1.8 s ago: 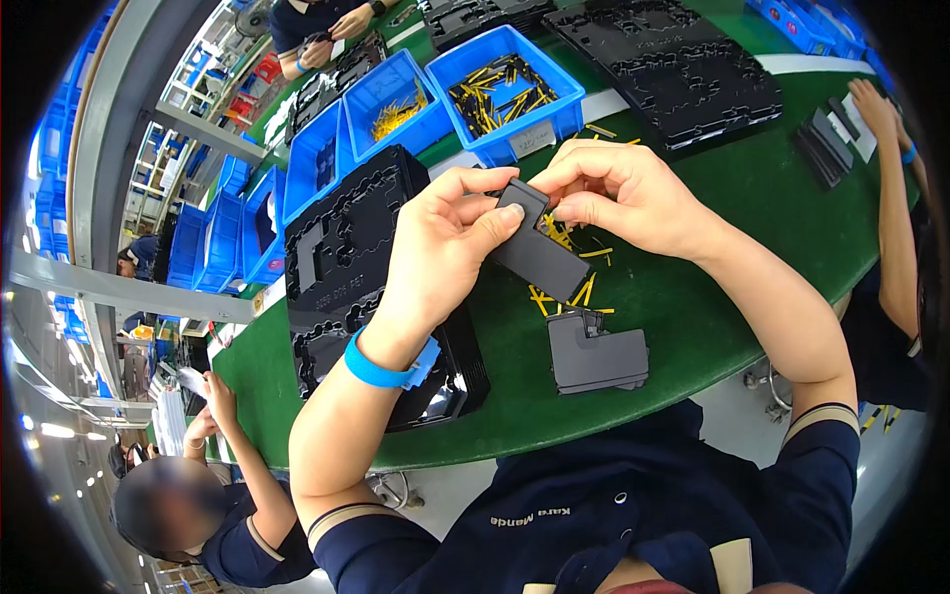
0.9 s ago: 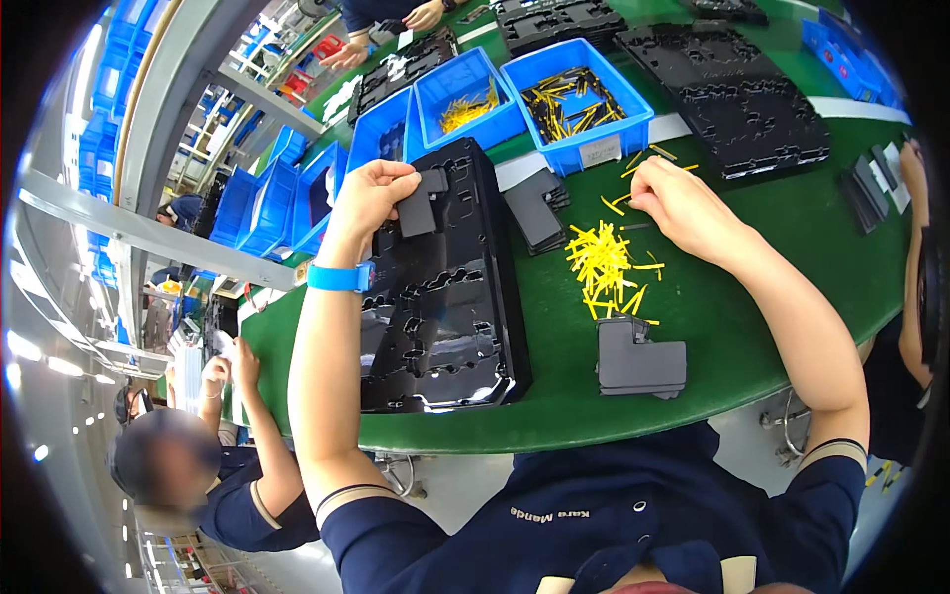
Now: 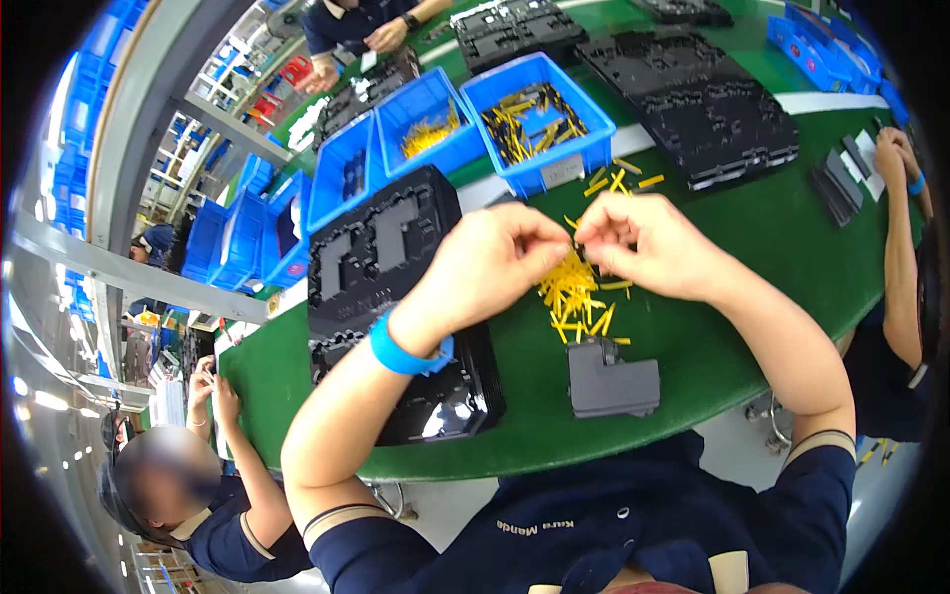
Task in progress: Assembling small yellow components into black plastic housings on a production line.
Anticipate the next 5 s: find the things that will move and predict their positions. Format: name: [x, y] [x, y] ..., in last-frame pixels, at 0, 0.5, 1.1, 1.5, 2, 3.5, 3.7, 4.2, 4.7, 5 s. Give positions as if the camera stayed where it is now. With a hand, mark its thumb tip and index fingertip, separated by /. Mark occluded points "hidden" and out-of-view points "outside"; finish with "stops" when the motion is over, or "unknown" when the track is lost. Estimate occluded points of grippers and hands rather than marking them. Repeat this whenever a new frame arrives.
black L-shaped plastic housing: [609, 382] [609, 382] [615, 383] [613, 324] [581, 269] [579, 278] [580, 277] [580, 281] [575, 279] [574, 277]
left hand: [559, 253]/[558, 242] [559, 258]/[556, 258] [588, 413]/[609, 332] [585, 327]/[578, 298] [566, 248]/[557, 240] [564, 253]/[557, 246] [565, 251]/[556, 238] [566, 255]/[559, 219] [559, 245]/[556, 218] [559, 245]/[557, 214]
right hand: [593, 252]/[588, 243] [589, 263]/[581, 252] [597, 234]/[590, 225] [592, 228]/[584, 217] [587, 222]/[580, 221] [578, 237]/[582, 242] [578, 234]/[584, 237] [577, 223]/[591, 243] [578, 223]/[588, 246] [577, 231]/[586, 245]

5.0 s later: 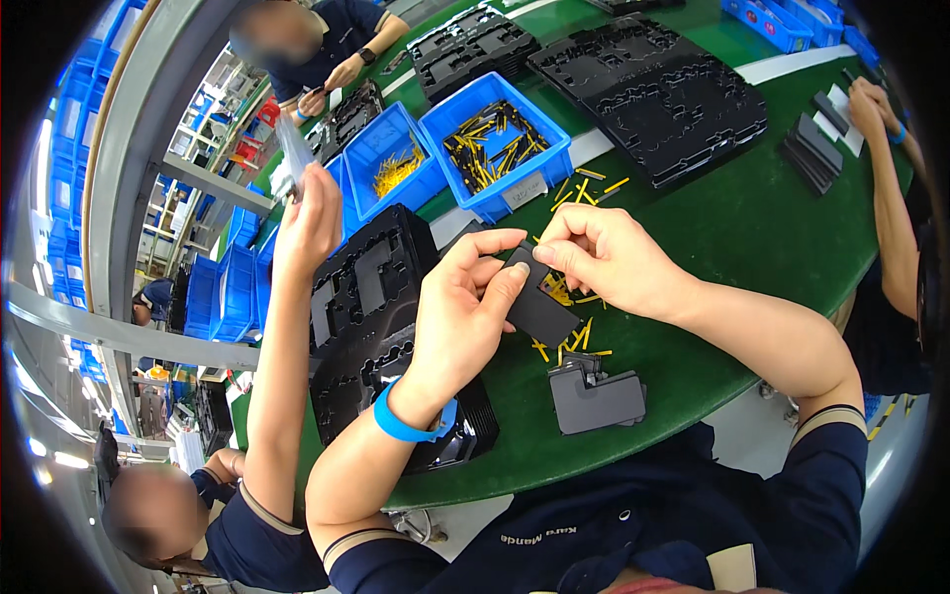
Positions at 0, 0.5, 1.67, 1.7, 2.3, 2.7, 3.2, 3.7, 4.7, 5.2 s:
black L-shaped plastic housing: [537, 303] [525, 305] [340, 413] [342, 414] [337, 401] stops
black L-shaped plastic housing: [594, 402] [594, 402] [594, 402] [594, 402] [594, 402] [594, 402] [594, 402] [605, 403] [554, 288] [551, 286]
left hand: [522, 270]/[518, 238] [509, 260]/[520, 236] [338, 402]/[323, 388] [339, 403]/[323, 389] [526, 290]/[523, 274] [544, 277]/[541, 276] [538, 280]/[536, 286] [581, 430]/[582, 352] [540, 272]/[529, 261] [544, 274]/[529, 262]
right hand: [538, 253]/[551, 264] [555, 249]/[543, 244] [577, 239]/[570, 232] [576, 241]/[570, 234] [561, 264]/[554, 253] [570, 269]/[570, 263] [564, 273]/[565, 270] [572, 222]/[554, 211] [557, 226]/[550, 224] [548, 243]/[541, 240]

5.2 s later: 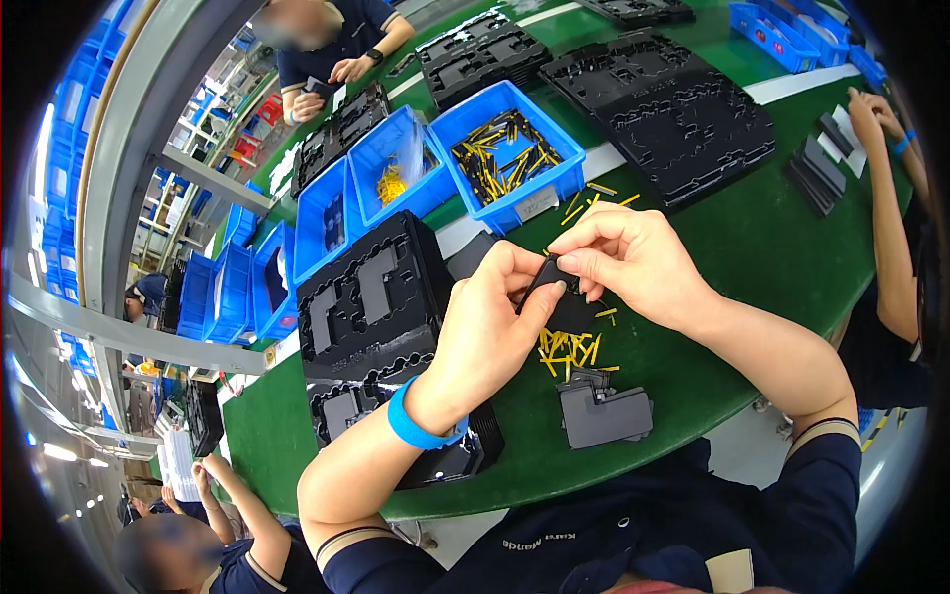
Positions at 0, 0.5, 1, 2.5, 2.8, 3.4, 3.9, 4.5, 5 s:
black L-shaped plastic housing: [564, 301] [568, 303] [544, 298] [502, 276] [406, 340] [406, 401] [414, 401] [409, 407] [403, 404]
left hand: [555, 288]/[541, 275] [552, 284]/[540, 273] [537, 272]/[528, 258] [484, 237]/[488, 203] [393, 314]/[400, 272] [400, 388]/[377, 372] [407, 362]/[392, 346] [435, 449]/[399, 381] [408, 449]/[392, 401]
right hand: [562, 258]/[555, 254] [565, 254]/[562, 262] [568, 250]/[558, 255] [589, 224]/[581, 211] [581, 254]/[587, 244] [591, 233]/[597, 231] [599, 236]/[604, 233] [602, 232]/[600, 226] [633, 164]/[620, 160]

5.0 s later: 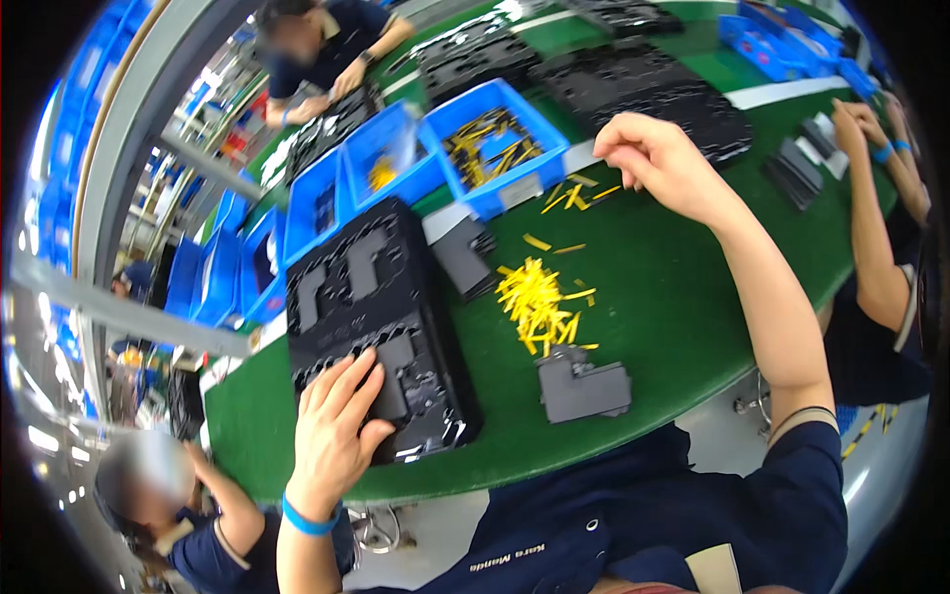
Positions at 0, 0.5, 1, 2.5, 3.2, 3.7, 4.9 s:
black L-shaped plastic housing: [580, 392] [580, 392] [580, 392] [580, 392] [580, 392] [580, 392] [562, 297]
black molded plastic tray: [644, 92] [648, 99] [448, 161] [370, 321] stops
left hand: [393, 423]/[379, 373] [416, 378]/[416, 330] [438, 212]/[395, 161] [416, 332]/[396, 287] [539, 286]/[533, 280] [541, 310]/[530, 308] [547, 287]/[551, 274]
right hand: [617, 155]/[606, 151] [683, 181]/[675, 141] [581, 290]/[550, 240] [569, 255]/[560, 251] [559, 281]/[557, 274] [572, 230]/[565, 224] [561, 239]/[556, 228]

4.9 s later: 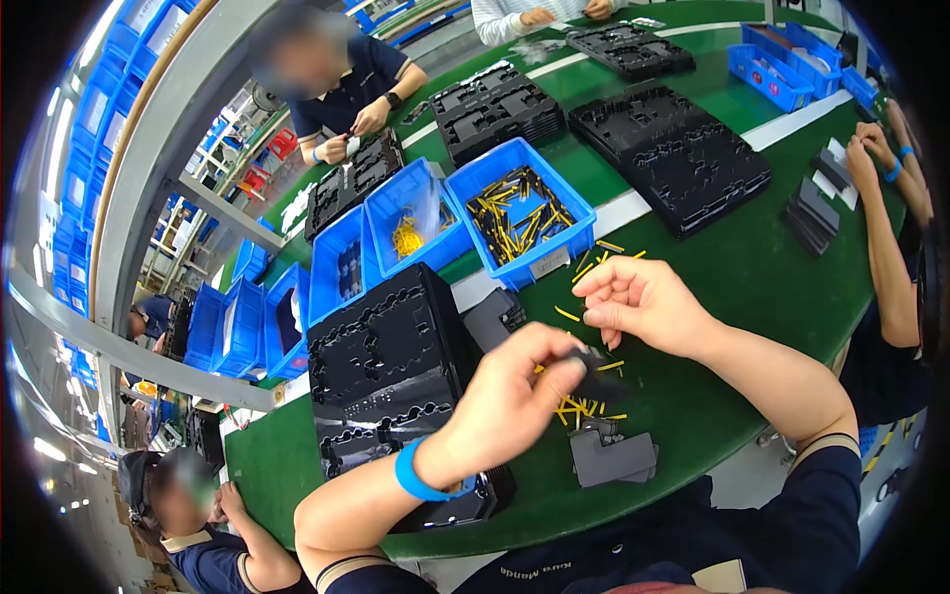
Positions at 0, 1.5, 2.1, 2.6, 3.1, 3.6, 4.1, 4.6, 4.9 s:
black L-shaped plastic housing: [589, 376] [569, 368] [553, 355] [378, 290] [324, 369] [337, 362] stops
left hand: [574, 364]/[578, 351] [560, 352]/[548, 326] [534, 320]/[531, 302] [348, 259]/[347, 226] [320, 341]/[318, 341] [336, 335]/[316, 334] [342, 374]/[316, 355] stops
right hand: [587, 312]/[581, 300] [568, 327]/[571, 334] [576, 321]/[562, 322] [615, 294]/[614, 282] [598, 314]/[602, 307] [603, 302]/[593, 302] [596, 308]/[588, 306] stops

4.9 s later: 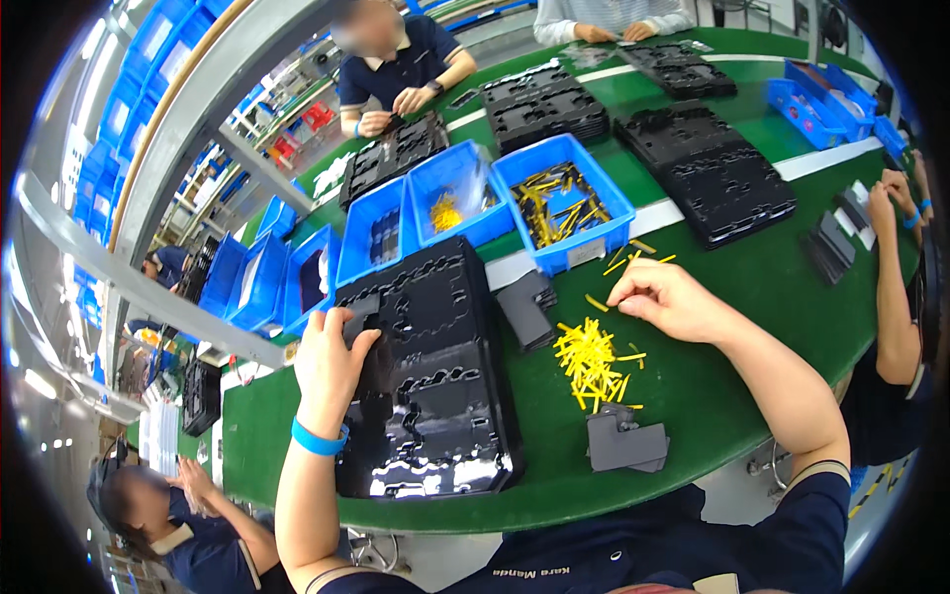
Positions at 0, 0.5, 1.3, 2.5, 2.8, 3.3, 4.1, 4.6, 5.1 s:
black L-shaped plastic housing: [620, 444] [620, 444] [620, 444] [638, 448] [642, 406] [611, 350] [604, 347] [604, 356] [599, 354]
left hand: [366, 332]/[347, 317] [355, 340]/[339, 333] [599, 334]/[591, 330] [606, 445]/[612, 397] [621, 402]/[631, 379] [596, 339]/[587, 321] [595, 332]/[583, 312] [591, 338]/[589, 311] [591, 326]/[588, 294]
right hand: [626, 306]/[618, 303] [623, 303]/[618, 300] [621, 335]/[621, 329] [622, 308]/[619, 299] [624, 308]/[616, 299] [624, 305]/[620, 298] [607, 309]/[603, 306] [606, 314]/[611, 321] [616, 281]/[612, 315]

